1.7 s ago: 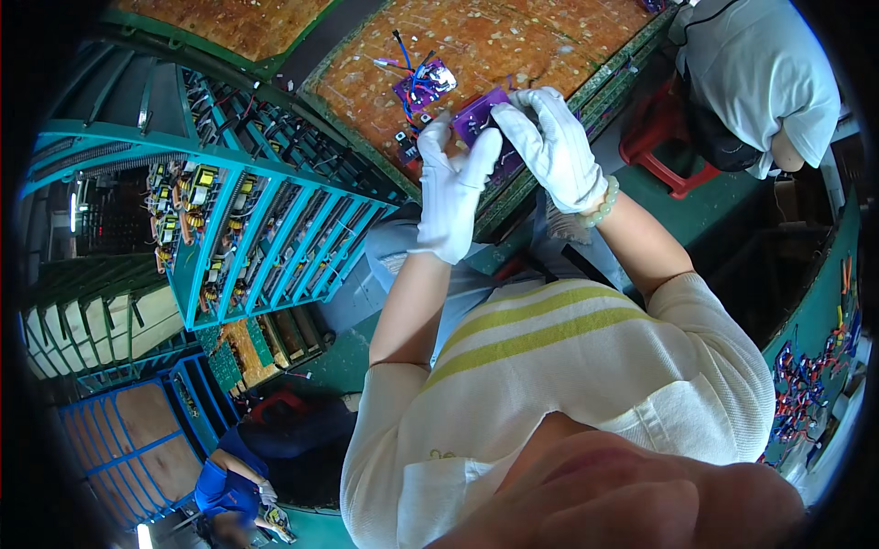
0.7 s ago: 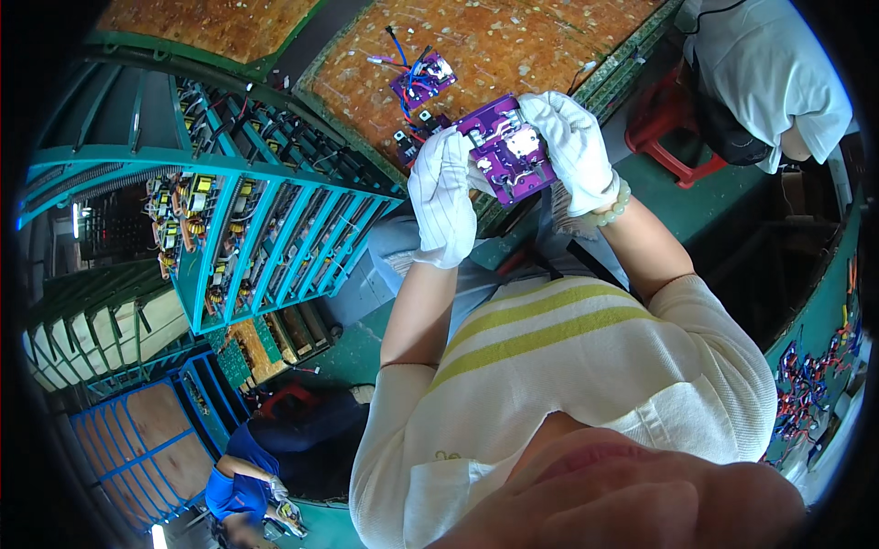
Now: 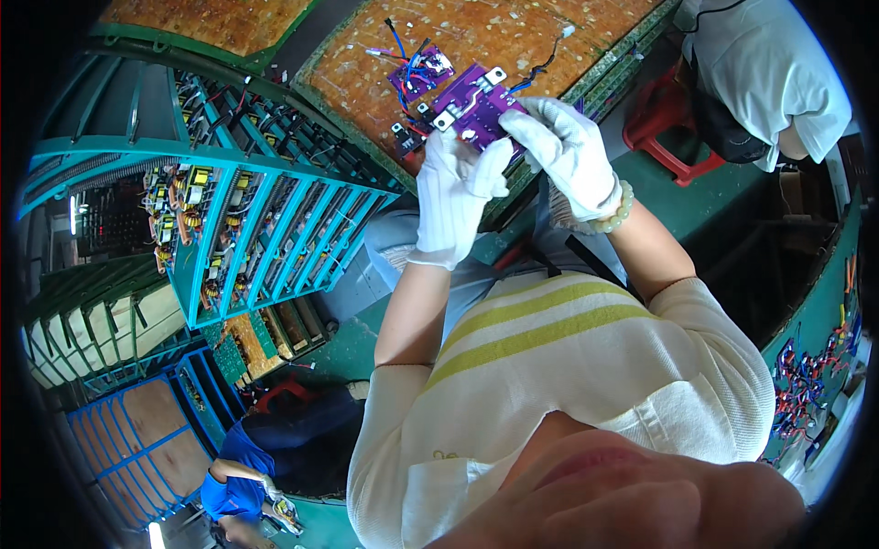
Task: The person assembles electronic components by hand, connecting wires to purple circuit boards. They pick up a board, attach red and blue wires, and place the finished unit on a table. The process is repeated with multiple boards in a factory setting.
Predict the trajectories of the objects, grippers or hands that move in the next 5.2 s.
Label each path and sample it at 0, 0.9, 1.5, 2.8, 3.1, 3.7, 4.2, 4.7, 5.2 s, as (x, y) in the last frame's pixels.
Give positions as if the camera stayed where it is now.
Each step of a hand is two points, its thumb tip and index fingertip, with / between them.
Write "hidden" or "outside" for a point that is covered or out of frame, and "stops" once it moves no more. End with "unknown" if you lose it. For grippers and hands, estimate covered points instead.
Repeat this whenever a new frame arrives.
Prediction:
purple circuit board with wires: (479, 113) (489, 124) (493, 119) (827, 305) hidden hidden hidden hidden hidden
purple circuit board with wires: (420, 74) (420, 74) (420, 74) (420, 74) (420, 74) (420, 74) (423, 83) (500, 102) (448, 161)
left hand: (495, 143)/(477, 126) (452, 145)/(458, 118) (457, 150)/(462, 117) (427, 122)/(451, 112) (420, 128)/(439, 114) (423, 129)/(400, 125) (434, 125)/(409, 112) (538, 174)/(460, 85) (472, 172)/(481, 172)
right hand: (516, 126)/(511, 117) (550, 115)/(525, 113) (565, 111)/(570, 77) (835, 311)/(831, 311) (829, 324)/(820, 348) (743, 113)/(761, 97) (440, 111)/(420, 77) (536, 23)/(524, 57) (523, 145)/(498, 170)

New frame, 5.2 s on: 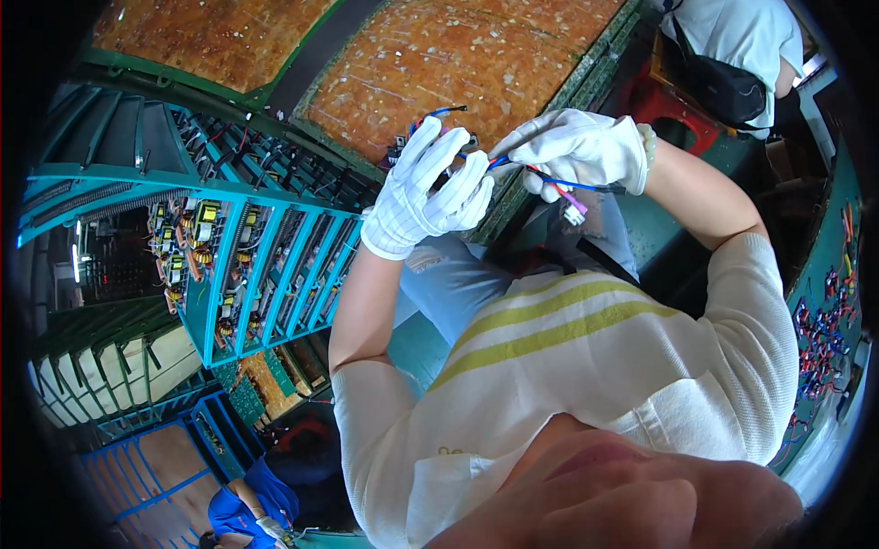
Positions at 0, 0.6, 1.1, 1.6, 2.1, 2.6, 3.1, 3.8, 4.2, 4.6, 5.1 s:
purple circuit board with wires: (456, 167) (502, 218) (471, 154) (477, 155) (516, 149) (506, 132) (511, 140) (505, 211) (506, 210) (527, 195) (480, 175)
left hand: (477, 179)/(487, 175) (450, 170)/(530, 191) (500, 163)/(477, 132) (472, 170)/(467, 140) (552, 184)/(490, 129) (455, 125)/(488, 98) (421, 122)/(445, 140) (518, 153)/(509, 177) (523, 180)/(519, 172) (534, 131)/(514, 153) (403, 107)/(404, 121)
right hand: (522, 144)/(501, 172) (522, 137)/(494, 119) (498, 170)/(482, 140) (582, 82)/(554, 87) (594, 37)/(563, 37) (577, 12)/(557, 16) (574, 58)/(532, 67) (510, 145)/(487, 136) (514, 153)/(485, 137) (487, 74)/(451, 62) (543, 169)/(583, 66)

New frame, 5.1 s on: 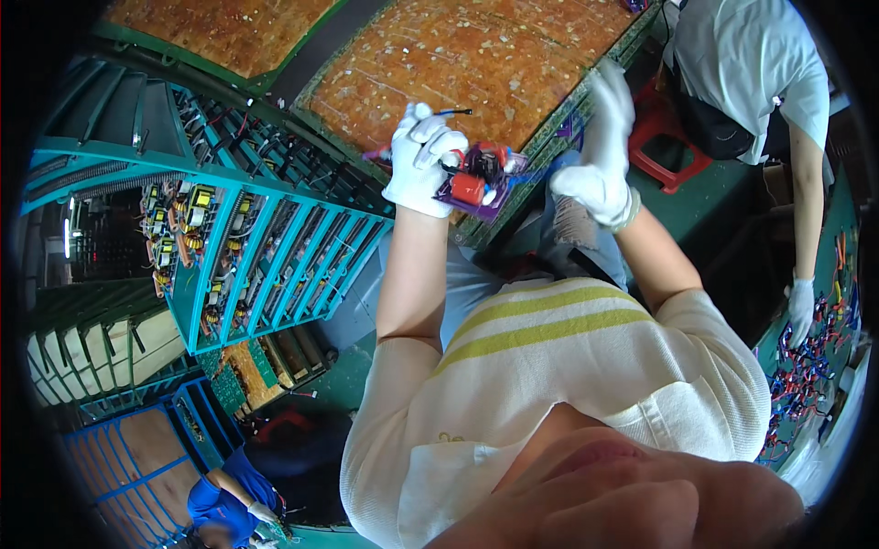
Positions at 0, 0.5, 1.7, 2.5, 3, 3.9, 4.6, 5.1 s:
purple circuit board with wires: (479, 180) (546, 94) (532, 140) (498, 114) (496, 106) (496, 110) (514, 115) (558, 128)
left hand: (408, 104)/(408, 120) (437, 79)/(508, 100) (485, 109)/(494, 96) (465, 96)/(468, 84) (492, 123)/(481, 110) (459, 122)/(467, 106) (470, 112)/(498, 141) (549, 130)/(549, 149)
right hand: (546, 179)/(594, 80) (533, 98)/(551, 62) (563, 103)/(535, 94) (520, 132)/(531, 115) (537, 125)/(528, 106) (561, 113)/(528, 111) (525, 132)/(506, 117) (621, 185)/(625, 180)

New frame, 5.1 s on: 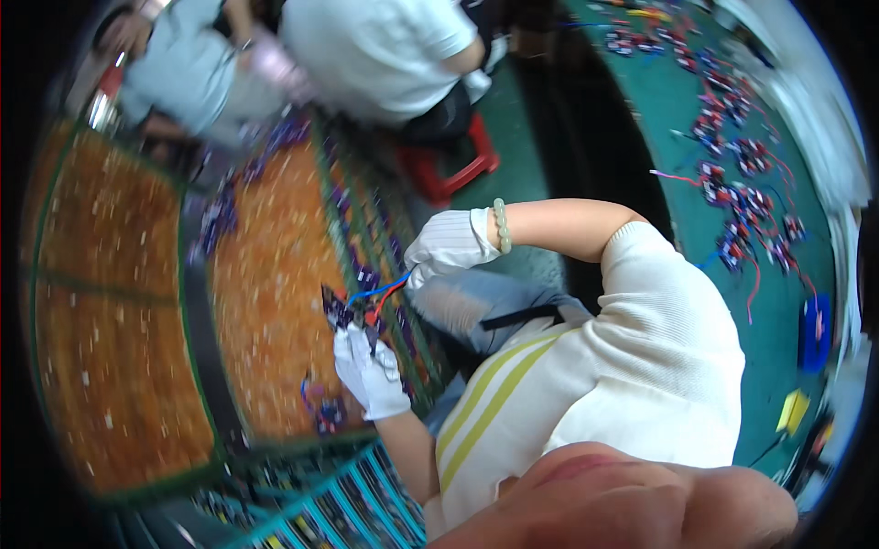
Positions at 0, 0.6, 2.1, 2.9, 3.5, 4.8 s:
purple circuit board with wires: (349, 317) (671, 53) hidden hidden hidden hidden
purple circuit board with wires: (327, 413) (327, 413) (348, 393) (367, 439) (324, 365) (340, 372)
left hand: (346, 327)/(363, 334) (326, 329)/(336, 319) (348, 400)/(325, 395) (361, 442)/(367, 422) (325, 371)/(318, 369) (296, 395)/(296, 374)
right hand: (422, 283)/(426, 268) (685, 43)/(685, 48) (337, 399)/(349, 398) (298, 428)/(263, 437) (353, 351)/(350, 347) (324, 347)/(319, 350)

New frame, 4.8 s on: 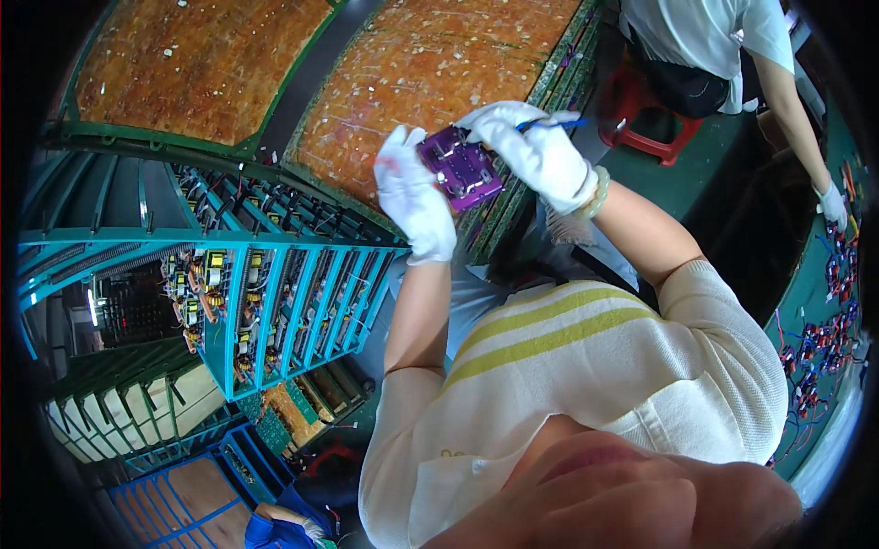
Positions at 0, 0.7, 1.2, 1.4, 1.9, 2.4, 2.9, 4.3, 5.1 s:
purple circuit board with wires: (460, 167) (489, 223) (492, 208) (489, 206) (488, 199) (469, 161) (440, 160) (463, 173) (449, 136)
left hand: (402, 149)/(417, 133) (486, 172)/(489, 174) (503, 188)/(495, 159) (508, 217)/(485, 156) (516, 238)/(486, 212) (404, 148)/(432, 143) (388, 141)/(398, 144) (391, 165)/(408, 140) (437, 156)/(401, 137)
right hand: (492, 133)/(478, 132) (473, 162)/(449, 156) (493, 204)/(468, 175) (490, 196)/(469, 166) (492, 126)/(452, 133) (503, 64)/(521, 40) (454, 125)/(475, 64) (478, 123)/(465, 117) (476, 136)/(475, 133)

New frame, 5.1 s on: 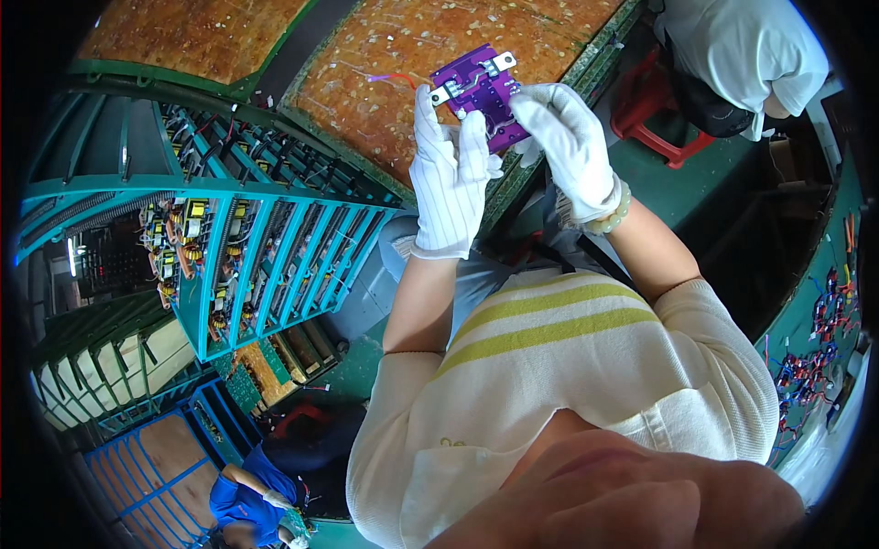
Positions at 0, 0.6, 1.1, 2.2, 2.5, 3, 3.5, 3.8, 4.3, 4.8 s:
purple circuit board with wires: (481, 100) (478, 112) (480, 119) (836, 261) (799, 308) hidden hidden hidden hidden hidden
bunch of purple circuit boards: hidden hidden hidden outside outside outside outside outside (507, 27) (464, 61)
left hand: (475, 120)/(433, 92) (444, 131)/(412, 91) (436, 120)/(446, 89) (471, 99)/(477, 93) (460, 105)/(457, 97) (494, 144)/(463, 113) (492, 145)/(467, 114) (489, 150)/(465, 116) (485, 143)/(451, 111) (484, 130)/(416, 107)
right hand: (524, 107)/(518, 103) (542, 105)/(520, 106) (522, 155)/(539, 64) (835, 283)/(821, 276) (825, 330)/(816, 318) (809, 180)/(828, 179) outside outside outside (418, 25)/(401, 13)

